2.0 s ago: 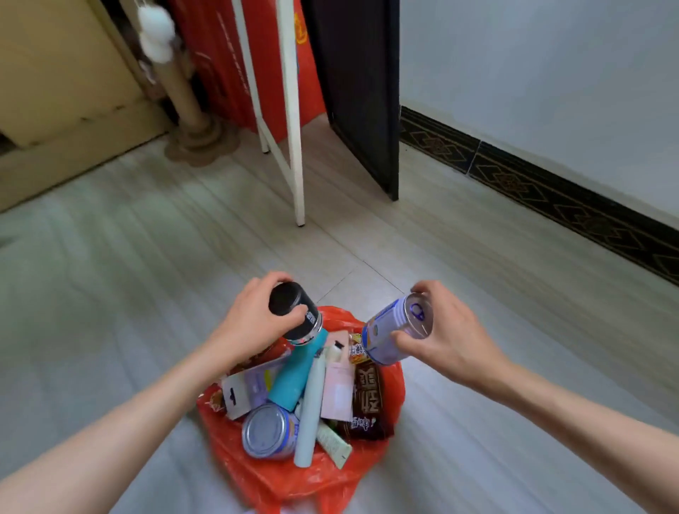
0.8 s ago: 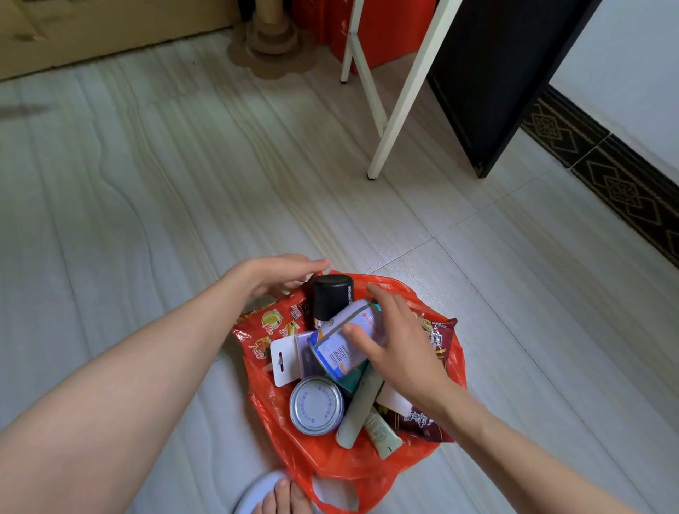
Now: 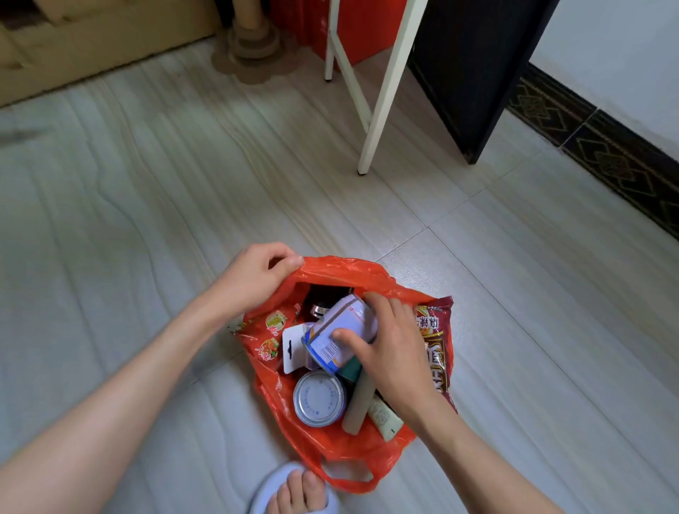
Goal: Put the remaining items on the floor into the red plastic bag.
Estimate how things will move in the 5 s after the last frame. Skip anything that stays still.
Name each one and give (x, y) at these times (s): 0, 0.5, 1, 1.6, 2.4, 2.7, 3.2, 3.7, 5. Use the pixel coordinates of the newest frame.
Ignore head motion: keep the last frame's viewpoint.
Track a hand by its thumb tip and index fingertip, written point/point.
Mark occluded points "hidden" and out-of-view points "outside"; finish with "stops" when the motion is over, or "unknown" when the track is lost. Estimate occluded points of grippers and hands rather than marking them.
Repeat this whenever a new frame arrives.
red plastic bag: (345, 366) (350, 372) (356, 382) outside outside outside (464, 393) hidden hidden
purple pull-tab can: (341, 332) (340, 356) (340, 356) (352, 512) outside outside (442, 415) hidden hidden
left hand: (300, 257)/(301, 268) (314, 323)/(313, 325) (327, 323)/(319, 320) (307, 421)/(300, 442) (304, 395)/(298, 397) (336, 321)/(329, 408) (304, 213)/(322, 238) unknown
right hand: (336, 328)/(359, 292) (411, 455)/(420, 448) (418, 448)/(420, 457) outside outside/(602, 386) outside (676, 229)/(656, 234) unknown

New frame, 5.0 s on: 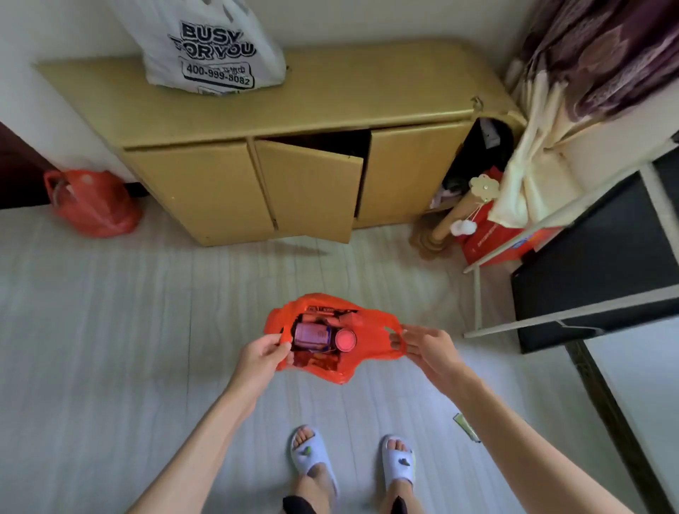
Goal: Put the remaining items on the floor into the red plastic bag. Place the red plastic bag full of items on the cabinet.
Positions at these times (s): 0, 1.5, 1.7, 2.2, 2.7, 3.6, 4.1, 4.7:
red plastic bag: (331, 337) (463, 373) (452, 369) (457, 371) (462, 371) (471, 367) (506, 261) outside
purple pull-tab can: (314, 336) hidden hidden (443, 371) (443, 371) (442, 374) (462, 274) hidden
small green cream tube: (467, 427) (467, 427) (466, 424) (474, 420) (449, 378) hidden hidden hidden
left hand: (287, 344)/(295, 344) (439, 377)/(444, 376) (426, 375)/(431, 375) (429, 376)/(433, 377) (433, 379)/(438, 382) (447, 339)/(454, 344) (434, 177)/(444, 179) outside
right hand: (403, 339)/(392, 332) (486, 439)/(488, 433) (472, 435)/(477, 426) (470, 427)/(472, 425) (459, 385)/(461, 378) (506, 345)/(504, 354) (557, 159)/(564, 174) outside

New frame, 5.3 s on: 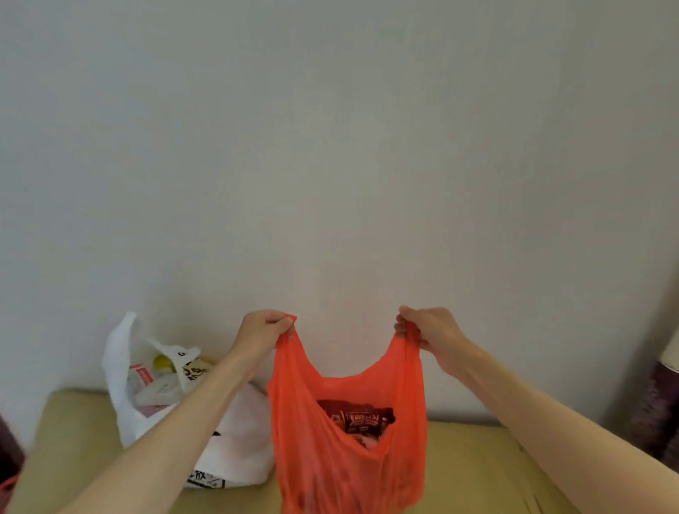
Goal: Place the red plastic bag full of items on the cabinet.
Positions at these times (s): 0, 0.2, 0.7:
red plastic bag: (349, 435) (347, 397) (337, 375)
right hand: (398, 310)/(396, 321) (392, 313)/(389, 319) (380, 315)/(376, 323)

